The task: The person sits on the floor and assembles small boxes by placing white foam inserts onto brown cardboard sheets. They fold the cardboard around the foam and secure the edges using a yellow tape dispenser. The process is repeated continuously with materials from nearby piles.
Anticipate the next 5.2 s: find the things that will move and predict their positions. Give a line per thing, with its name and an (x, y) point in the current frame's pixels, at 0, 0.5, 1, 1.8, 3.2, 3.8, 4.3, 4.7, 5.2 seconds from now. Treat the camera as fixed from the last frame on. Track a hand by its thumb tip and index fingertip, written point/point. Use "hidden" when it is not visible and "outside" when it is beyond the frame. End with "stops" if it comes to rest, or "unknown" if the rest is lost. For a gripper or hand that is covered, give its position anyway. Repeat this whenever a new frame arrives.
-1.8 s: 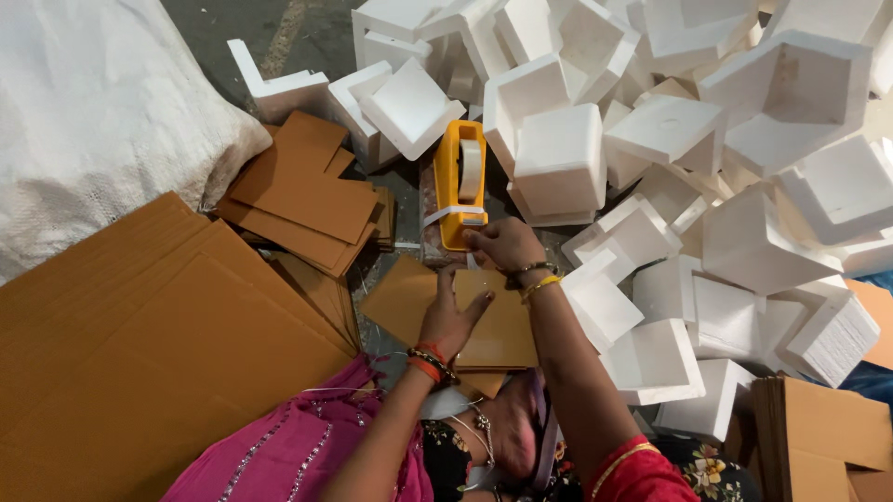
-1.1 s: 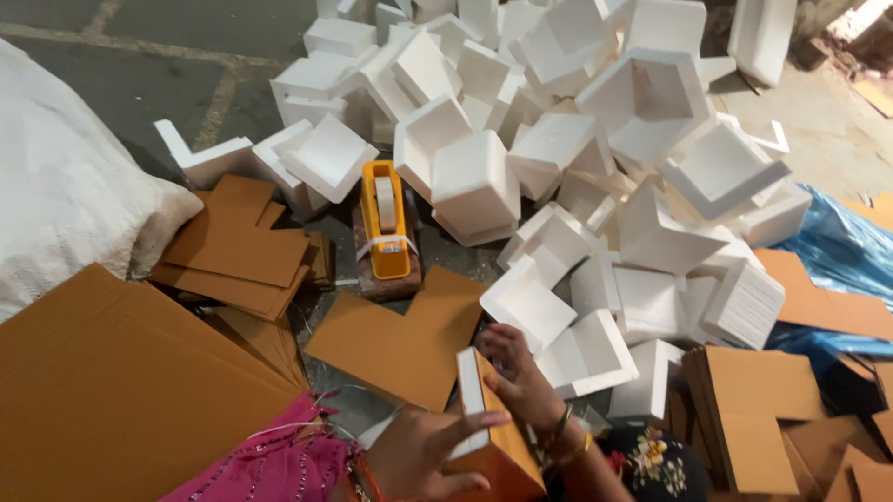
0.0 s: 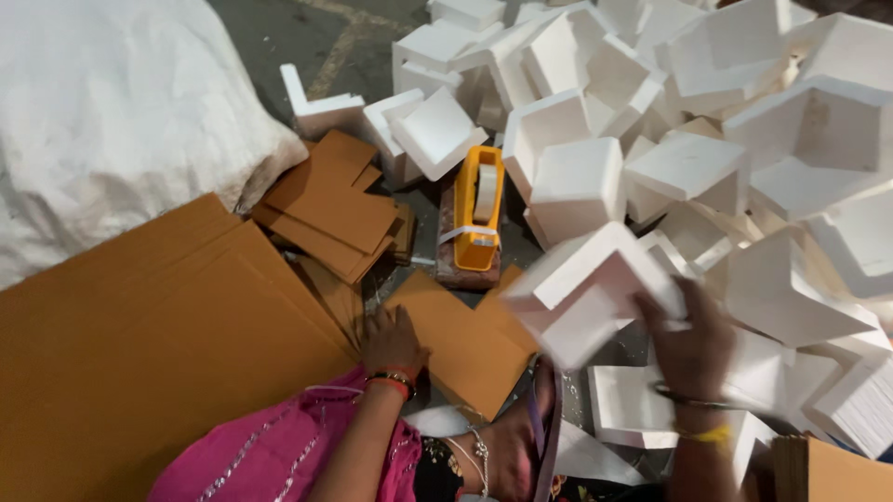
white foam corner insert: (593, 293) (489, 356) (488, 370) (473, 403) (485, 368) (450, 328) (455, 311) (460, 313) (455, 306)
L-shaped brown cardboard sheet: (463, 342) (436, 322) (472, 334) (501, 292) (554, 329) (464, 309) (453, 294) hidden hidden
L-shaped orange-brown cardboard liner: (332, 198) (332, 198) (332, 198) (479, 338) (503, 422) (455, 369) (452, 352) (457, 356) (450, 350)
left hand: (428, 348)/(400, 305) (406, 312)/(392, 279) (481, 346)/(472, 310) (481, 336)/(477, 320) (445, 371)/(440, 326) (460, 324)/(454, 291) (448, 308)/(450, 289) stops
right hand: (623, 302)/(650, 282) (522, 344)/(538, 322) (458, 281)/(463, 255) (560, 398)/(509, 333) (611, 358)/(575, 342) (494, 308)/(479, 311) (480, 220)/(482, 237) (510, 232)/(506, 244) (482, 221)/(488, 225)

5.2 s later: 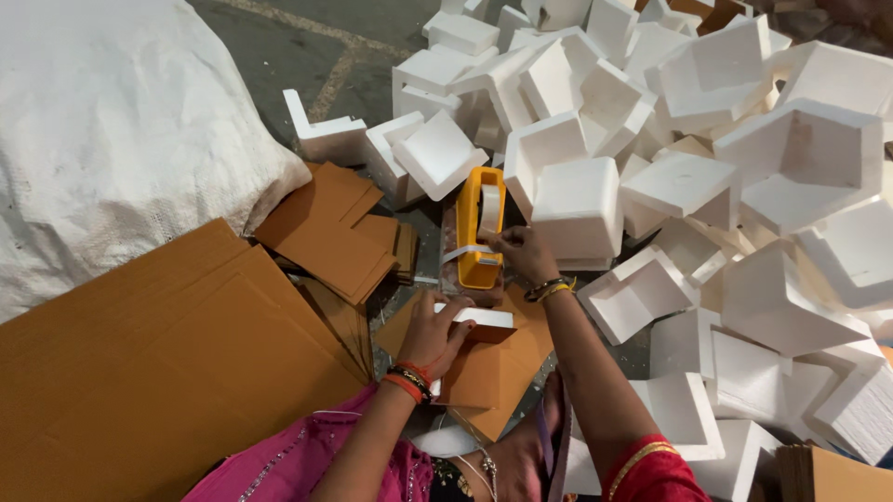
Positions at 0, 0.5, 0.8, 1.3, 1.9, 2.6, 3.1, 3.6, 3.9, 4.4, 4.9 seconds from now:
white foam corner insert: (472, 326) (474, 323) (473, 318) (475, 320) (474, 314) (480, 338) (478, 383) (479, 335) (473, 322) (479, 309) (474, 312)
L-shaped brown cardboard sheet: hidden hidden hidden hidden hidden (476, 317) (479, 346) hidden hidden hidden hidden
left hand: (470, 324)/(469, 305) (471, 315)/(470, 292) (468, 312)/(469, 290) (472, 317)/(470, 296) (472, 311)/(470, 292) (451, 342)/(476, 314) (454, 381)/(462, 369) (478, 330)/(474, 301) (472, 320)/(471, 302) (476, 310)/(475, 288) (474, 317)/(477, 290)
right hand: (492, 239)/(498, 243) (506, 237)/(501, 242) (517, 262)/(516, 255) (503, 232)/(502, 243) (507, 316)/(507, 333) (494, 308)/(493, 304) (533, 369)/(519, 353) (508, 342)/(509, 320) (493, 245)/(490, 253) (493, 320)/(499, 333) (487, 272)/(484, 277)

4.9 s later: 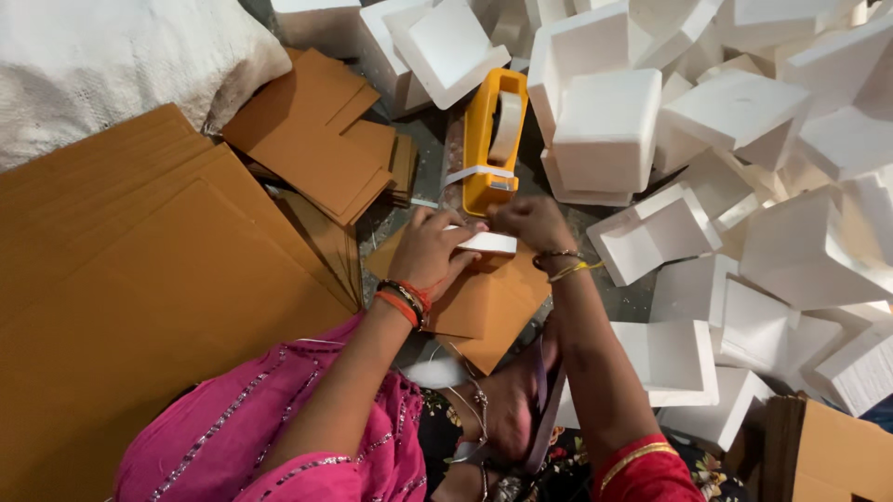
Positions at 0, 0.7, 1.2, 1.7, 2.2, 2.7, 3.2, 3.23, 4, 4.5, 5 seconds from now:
white foam corner insert: (479, 251) (476, 225) (483, 257) (485, 248) (483, 253) (507, 358) (456, 294) (455, 294) (482, 263) (496, 276) (565, 404)
L-shaped brown cardboard sheet: hidden (462, 196) hidden hidden hidden (519, 324) (490, 332) (489, 332) (519, 300) (524, 320) (590, 454)
L-shaped orange-brown cardboard liner: (463, 301) (474, 264) (463, 305) (471, 299) (473, 310) hidden hidden hidden hidden hidden hidden
left hand: (478, 256)/(486, 227) (454, 242)/(439, 204) (478, 253)/(485, 235) (480, 243)/(485, 225) (485, 260)/(491, 237) (506, 376)/(535, 368) (475, 296)/(460, 252) (470, 291)/(458, 251) (500, 260)/(488, 233) (525, 299)/(509, 254) (552, 496)/(620, 432)
right hand: (496, 208)/(491, 214) (524, 278)/(536, 252) (539, 180)/(532, 181) (496, 268)/(501, 284) (500, 212)/(492, 213) (548, 299)/(538, 270) (530, 254)/(525, 246) (534, 234)/(529, 227) (507, 249)/(523, 242) (537, 218)/(530, 221) (584, 379)/(565, 341)

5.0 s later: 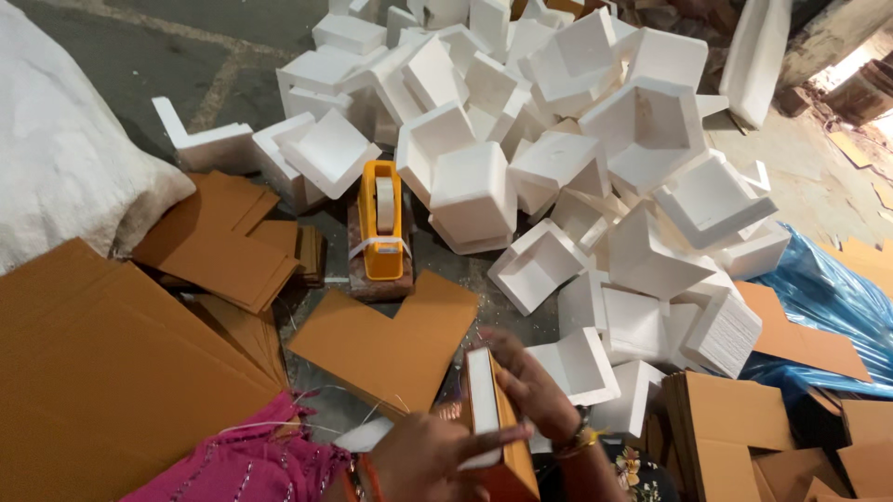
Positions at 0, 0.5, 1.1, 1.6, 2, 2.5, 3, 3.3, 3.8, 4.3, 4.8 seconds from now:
white foam corner insert: (575, 368) (575, 368) (556, 369) (420, 321) (405, 332) (442, 359) (430, 384) (421, 310) (407, 325) (432, 348) (401, 348)
L-shaped brown cardboard sheet: (391, 346) (391, 346) (391, 346) (391, 346) (357, 302) hidden hidden hidden hidden hidden (390, 321)
L-shaped orange-brown cardboard liner: (216, 244) (216, 244) (216, 244) (216, 244) (216, 244) (219, 244) (305, 290) (404, 344) (426, 375) (425, 388) (409, 385)
left hand: (486, 485)/(520, 408) (422, 430)/(426, 402) (405, 451)/(395, 434) (344, 341)/(319, 311) (339, 287)/(315, 277) (429, 349)/(421, 310) (421, 345)/(415, 312) (398, 341)/(397, 315) (386, 317)/(389, 302) (409, 363)/(409, 305) (376, 368)/(366, 305)
right hand: (496, 379)/(481, 354) (759, 113)/(727, 108) (585, 361)/(543, 357) (444, 304)/(454, 279) (434, 316)/(445, 298) (263, 287)/(257, 246) (393, 351)/(373, 285) (457, 390)/(413, 348) (448, 415)/(416, 380) (424, 448)/(409, 406) (467, 328)/(448, 327)

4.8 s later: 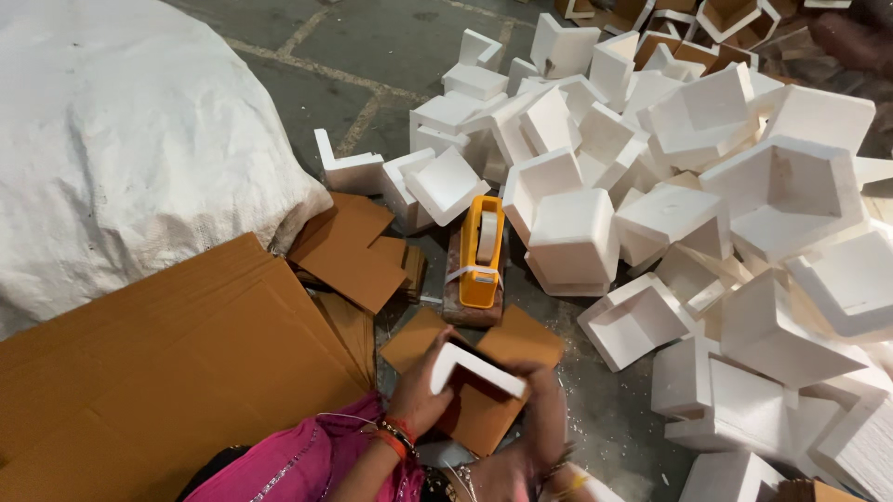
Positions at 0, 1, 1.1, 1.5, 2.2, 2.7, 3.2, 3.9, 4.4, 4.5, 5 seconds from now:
white foam corner insert: (474, 374) (462, 336) (464, 340) (464, 341) (465, 333) (482, 373) (473, 316) (469, 333) (474, 330) (473, 332) (497, 386)
L-shaped brown cardboard sheet: (467, 346) hidden hidden hidden hidden (472, 347) (465, 289) hidden hidden hidden (467, 352)
L-shaped orange-brown cardboard liner: (477, 411) (462, 381) (464, 386) (466, 389) (466, 382) (477, 405) (471, 351) (457, 383) (465, 381) (464, 384) (481, 416)
left hand: (449, 389)/(447, 326) (450, 334)/(457, 314) (452, 338)/(459, 316) (443, 346)/(459, 317) (440, 340)/(459, 312) (450, 369)/(475, 347) (427, 337)/(423, 309) (461, 338)/(468, 315) (459, 338)/(471, 311) (458, 339)/(471, 313) (474, 373)/(493, 365)
right hand: (542, 366)/(524, 362) (519, 327)/(516, 347) (534, 297)/(529, 313) (494, 253)/(490, 268) (471, 340)/(495, 316) (496, 348)/(487, 341) (513, 369)/(522, 344) (486, 267)/(491, 278) (472, 346)/(490, 326) (472, 328)/(478, 305) (501, 352)/(492, 345)

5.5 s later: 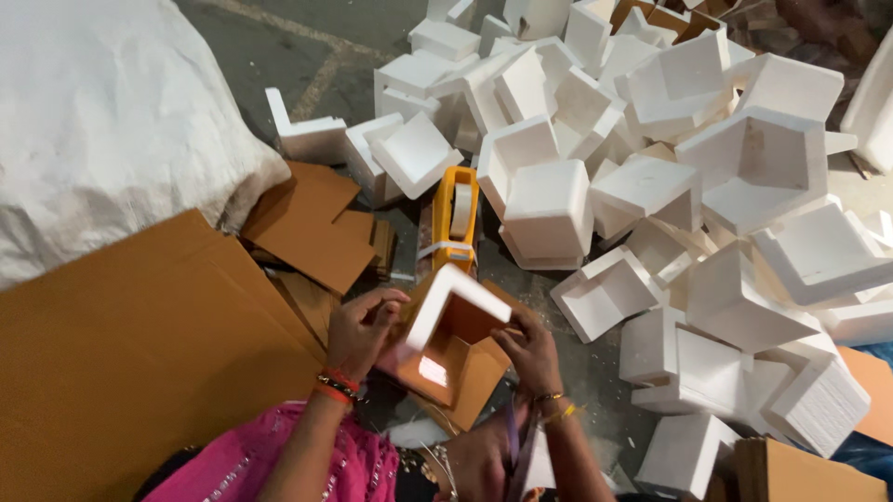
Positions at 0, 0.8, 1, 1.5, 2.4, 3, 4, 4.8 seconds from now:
white foam corner insert: (453, 310) (452, 309) (454, 310) (467, 326) (458, 394) (443, 325) (494, 395) hidden
L-shaped brown cardboard sheet: (419, 300) hidden hidden hidden (470, 382) (474, 351) (500, 462) hidden
left hand: (410, 307)/(407, 289) (446, 309)/(446, 286) (447, 314)/(449, 290) (452, 331)/(466, 313) (439, 351)/(430, 332) (455, 321)/(443, 298) (491, 474)/(528, 386) (421, 349)/(415, 334)
right hand: (489, 337)/(494, 326) (465, 321)/(473, 341) (458, 327)/(474, 322) (476, 309)/(482, 302) (487, 275)/(485, 273) (463, 323)/(483, 295) (504, 381)/(501, 345) (685, 200)/(705, 176)

